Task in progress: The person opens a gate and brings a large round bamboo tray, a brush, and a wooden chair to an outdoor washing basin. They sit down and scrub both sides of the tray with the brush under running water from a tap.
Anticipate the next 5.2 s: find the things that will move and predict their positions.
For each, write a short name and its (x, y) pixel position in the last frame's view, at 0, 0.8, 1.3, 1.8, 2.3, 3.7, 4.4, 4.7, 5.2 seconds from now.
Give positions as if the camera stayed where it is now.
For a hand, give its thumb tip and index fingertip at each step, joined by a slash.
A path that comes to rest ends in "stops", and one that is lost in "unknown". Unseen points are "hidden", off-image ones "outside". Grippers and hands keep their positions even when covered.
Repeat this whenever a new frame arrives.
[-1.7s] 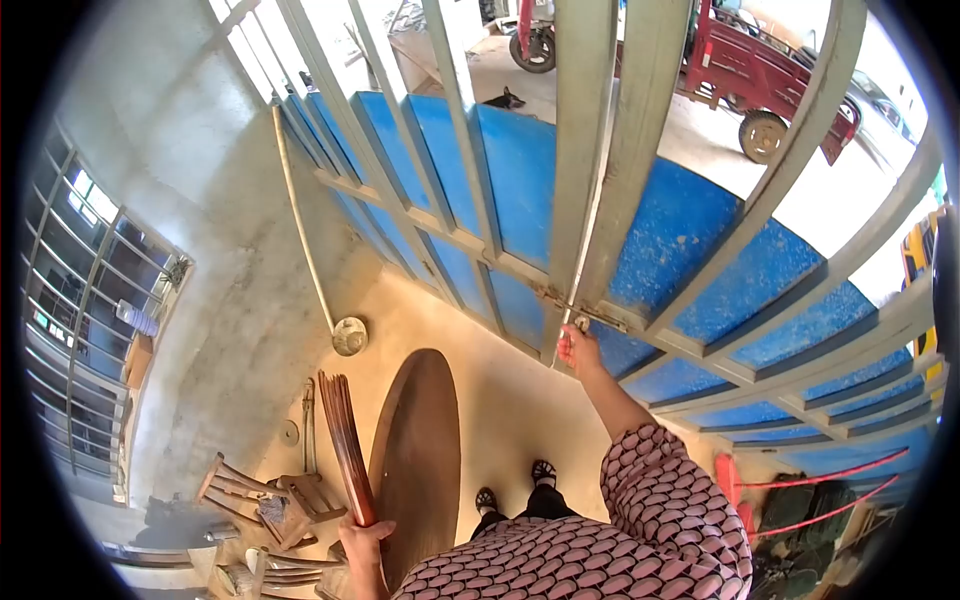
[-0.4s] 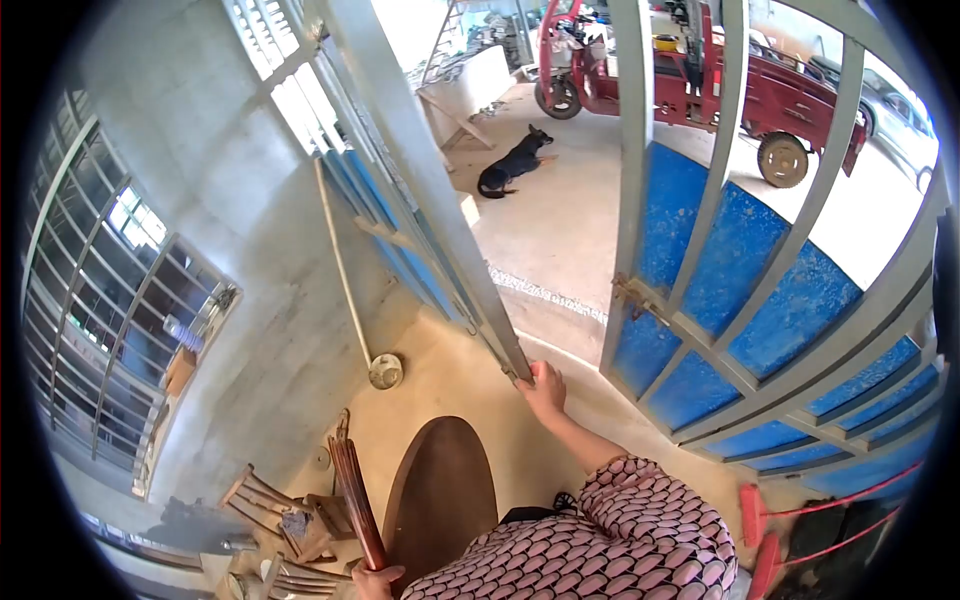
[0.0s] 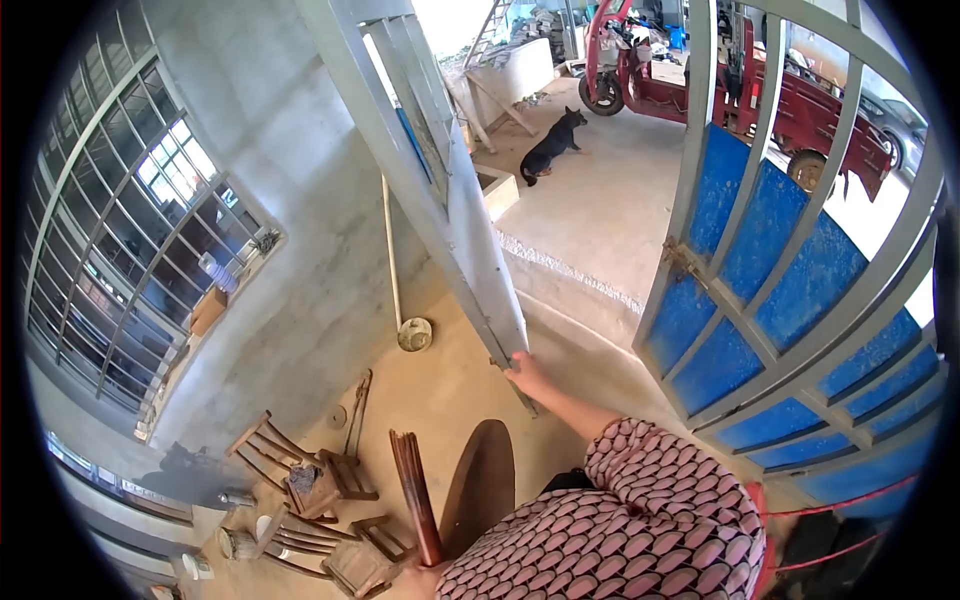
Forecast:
round bamboo tray: (480, 487) (582, 321) (564, 208) (547, 166) (528, 124) (479, 127) (472, 117) (478, 129) (465, 101)
bamboo brush: (415, 498) (503, 283) (523, 196) (521, 157) (495, 119) (466, 127) (456, 120) (459, 133) (438, 97)
metal gate door with blue panel: (442, 210) (372, 178) stops
long-handled mop with blue head: hidden (424, 136) (424, 136) (424, 136) (424, 136) (419, 127) (434, 83) (437, 100) (435, 106)
left hand: (451, 561)/(441, 556) (543, 352)/(528, 352) (560, 231)/(548, 235) (546, 173)/(538, 179) (524, 127)/(517, 129) (497, 116)/(497, 121) (485, 111)/(483, 117) (490, 123)/(486, 129) (468, 90)/(464, 93)
right hand: (507, 372)/(516, 358) (673, 352)/(671, 352) (629, 247)/(627, 249) (654, 235)/(653, 237) (615, 162)/(613, 164) (448, 141)/(452, 145) (459, 74)/(463, 73) (484, 97)/(484, 97) (488, 104)/(483, 100)

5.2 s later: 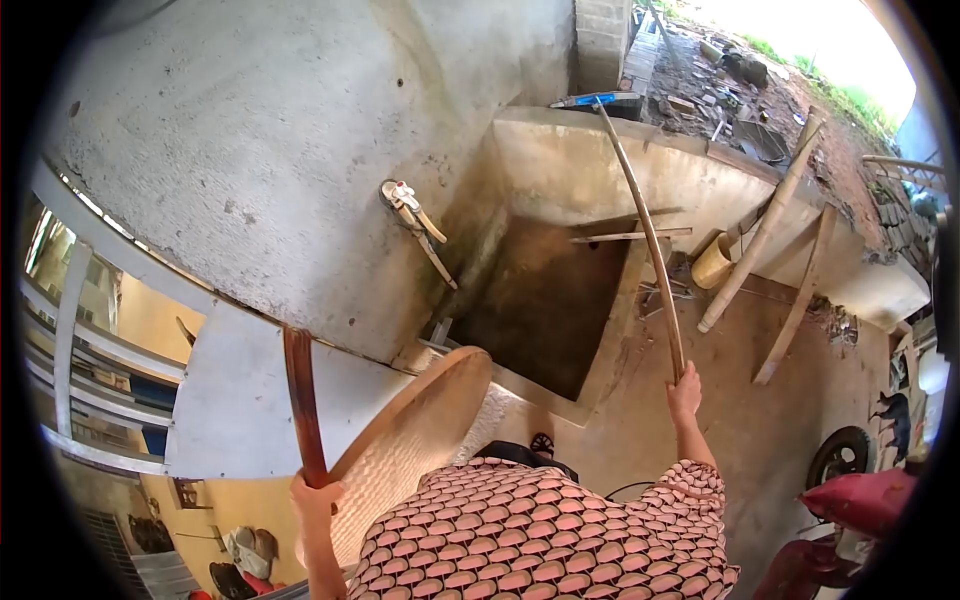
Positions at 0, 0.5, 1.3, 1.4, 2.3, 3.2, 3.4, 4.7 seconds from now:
round bamboo tray: (405, 450) (414, 426) (473, 348) (492, 343) (527, 369) (513, 373) (508, 371) (514, 334)
bamboo brush: (305, 408) (289, 392) (480, 267) (483, 286) (401, 384) (428, 406) (424, 401) (463, 392)
left hand: (337, 486)/(322, 476) (334, 477)/(318, 468) (433, 382)/(416, 356) (450, 377)/(439, 353) (441, 427)/(432, 426) (444, 437)/(436, 441) (437, 432)/(432, 434) (471, 423)/(468, 423)
right hand: (672, 384)/(688, 365) (672, 367)/(683, 334) (613, 314)/(602, 296) (620, 328)/(614, 314) (572, 442)/(565, 437) (563, 457)/(561, 456) (558, 460)/(561, 462) (541, 422)/(540, 420)

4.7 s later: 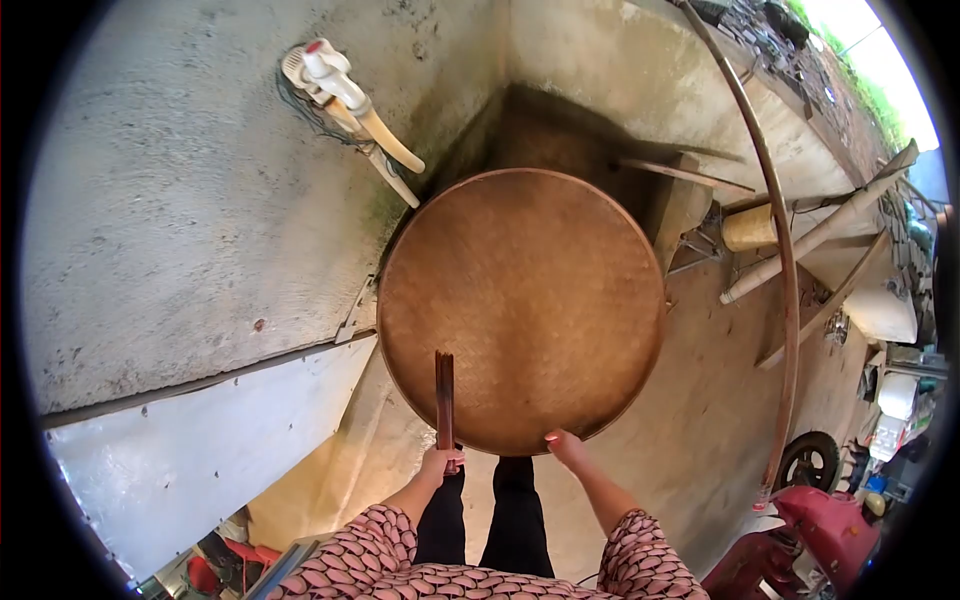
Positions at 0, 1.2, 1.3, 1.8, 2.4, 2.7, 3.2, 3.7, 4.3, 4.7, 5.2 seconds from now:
round bamboo tray: (521, 310) (521, 332) stops
bamboo brush: (444, 402) (363, 532) (348, 540) (261, 540) (214, 513) (159, 494) (160, 489) (134, 439) (113, 391) stops
small wooden chair: hidden (150, 317) (150, 317) (150, 317) (150, 317) (150, 317) (150, 317) (150, 317) (150, 309) (152, 339) (141, 371)
left hand: (460, 452)/(454, 449) (385, 550)/(388, 557) (369, 557)/(373, 562) (279, 554)/(287, 554) (221, 510)/(222, 512) (172, 503)/(174, 505) (161, 484)/(163, 487) (136, 435)/(137, 438) (116, 394)/(116, 397) stops
right hand: (553, 441)/(551, 436) (537, 464)/(536, 462) (491, 484)/(492, 483) (293, 478)/(297, 471) (241, 469)/(244, 463) (223, 483)/(224, 477) (163, 415)/(164, 416) (112, 345)/(114, 340) (103, 318)/(102, 303) (102, 358)/(103, 346) (92, 407)/(94, 398)

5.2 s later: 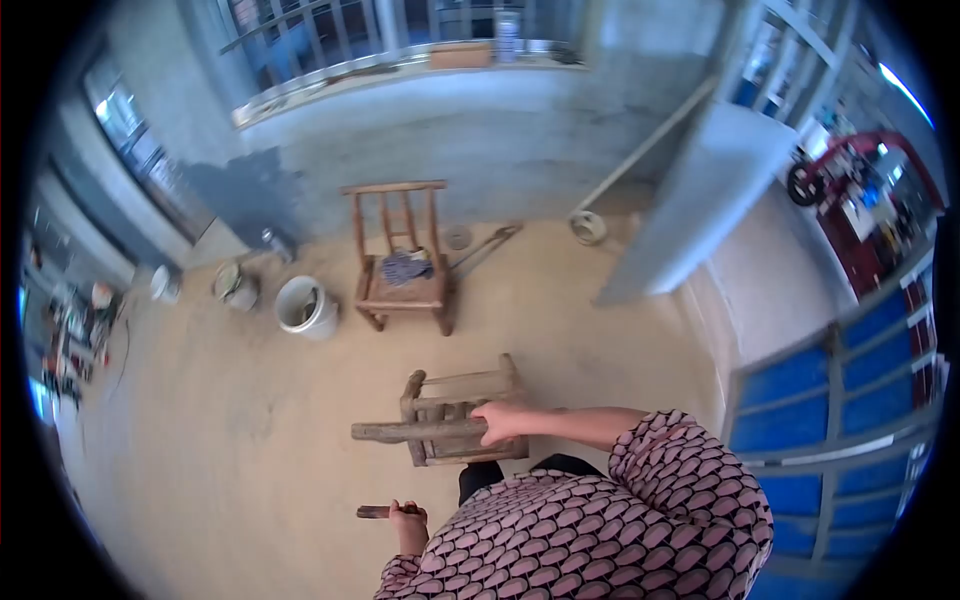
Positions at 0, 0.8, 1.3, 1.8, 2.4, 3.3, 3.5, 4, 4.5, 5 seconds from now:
bamboo brush: (381, 511) (496, 361) (690, 299) (730, 298) (778, 246) (778, 209) (752, 168) (763, 162) (760, 158) (755, 160)
small wooden chair: (450, 420) (665, 423) (702, 443) (744, 419) (760, 347) hidden hidden (791, 222) (808, 213) (790, 189)
left hand: (391, 502)/(400, 508) (509, 383)/(505, 385) (680, 321)/(674, 321) (725, 311)/(718, 312) (777, 258)/(775, 259) (775, 212)/(772, 210) (755, 174)/(753, 175) (767, 170)/(765, 169) stops
right hand: (489, 443)/(476, 424) (700, 442)/(701, 437) (741, 430)/(743, 433) (818, 400)/(819, 406) (838, 347)/(838, 356) (816, 234)/(816, 242) (812, 215)/(813, 223) (816, 201)/(816, 209) (824, 196)/(824, 199) (807, 181)/(808, 183)

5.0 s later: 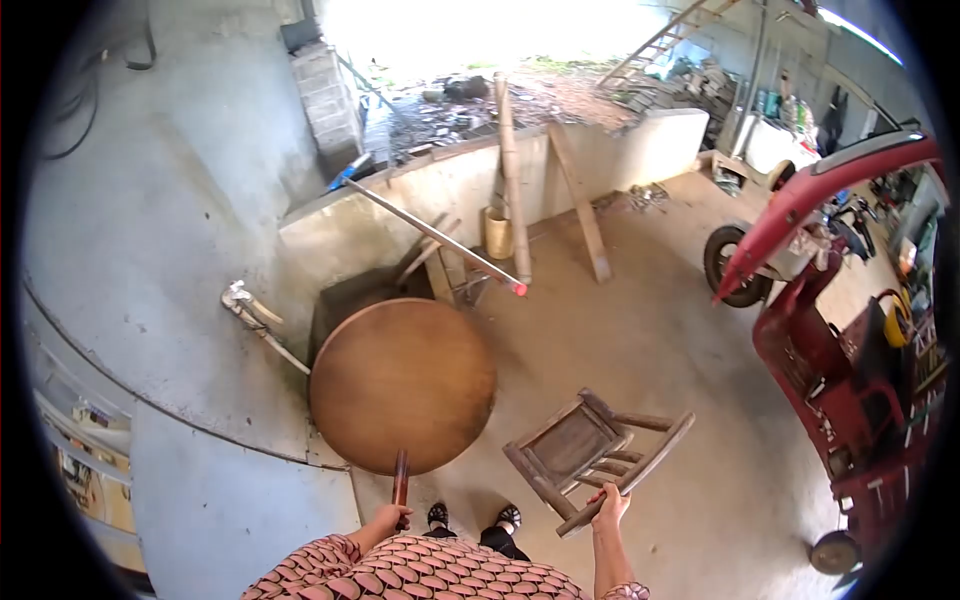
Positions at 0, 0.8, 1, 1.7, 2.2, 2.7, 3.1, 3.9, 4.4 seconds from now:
bamboo brush: (401, 481) (378, 493) (351, 512) (305, 512) (316, 495) (377, 415) (351, 450) (308, 413) (387, 315)
small wooden chair: (593, 457) (562, 455) (556, 459) (534, 525) stops
left hand: (410, 510)/(407, 514) (387, 521)/(387, 526) (364, 536)/(365, 540) (319, 539)/(317, 543) (328, 518)/(330, 520) (386, 447)/(388, 450) (367, 479)/(368, 481) (296, 463)/(315, 456) (368, 359)/(384, 357)
right hand: (608, 486)/(617, 481) (550, 501)/(554, 506) (546, 495)/(550, 498) outside (499, 555)/(504, 558) (494, 415)/(495, 419) (469, 444)/(470, 443) (391, 408)/(399, 423) (482, 372)/(477, 382)

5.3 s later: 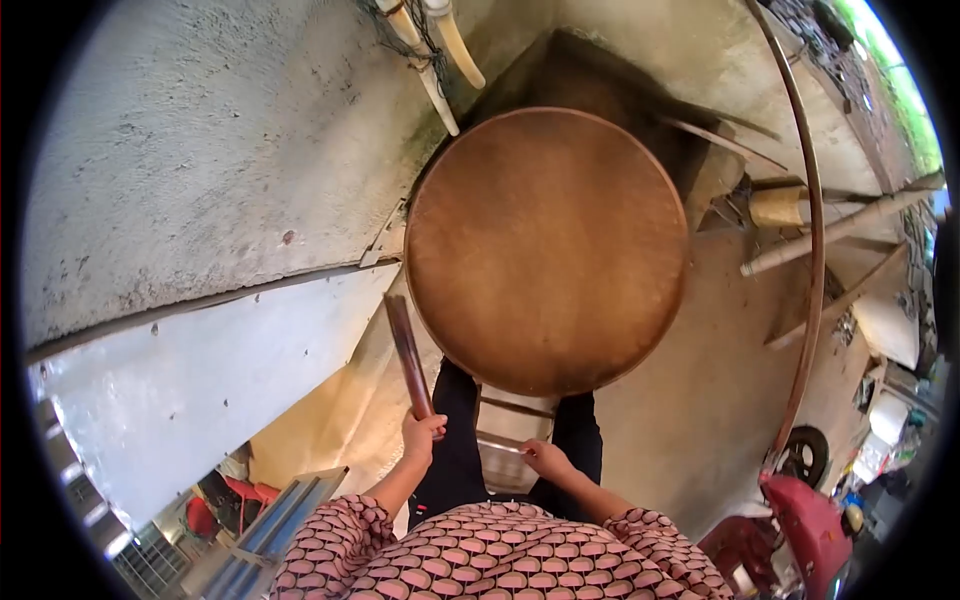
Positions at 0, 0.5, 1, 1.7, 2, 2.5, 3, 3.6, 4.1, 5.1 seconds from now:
bamboo brush: (408, 360) (592, 403) (549, 412) (605, 396) (618, 387) (598, 390) (610, 394) (532, 30) outside (573, 137)
small wooden chair: (510, 442) (531, 420) (505, 449) (485, 425) (483, 409) (491, 387) stops
left hand: (443, 415)/(431, 408) (570, 462)/(571, 445) (485, 436)/(494, 424) (437, 399)/(442, 399) (443, 399)/(449, 403) (454, 391)/(458, 387) (444, 317)/(442, 307) (414, 269)/(409, 273) (421, 277)/(412, 274) (422, 264)/(412, 261)
right hand: (525, 455)/(525, 450) (570, 440)/(562, 431) (579, 432)/(586, 423) (623, 421)/(630, 417) (634, 421)/(639, 419) (616, 423)/(619, 428) (613, 426)/(623, 425) (485, 72)/(537, 50) outside (567, 171)/(583, 156)

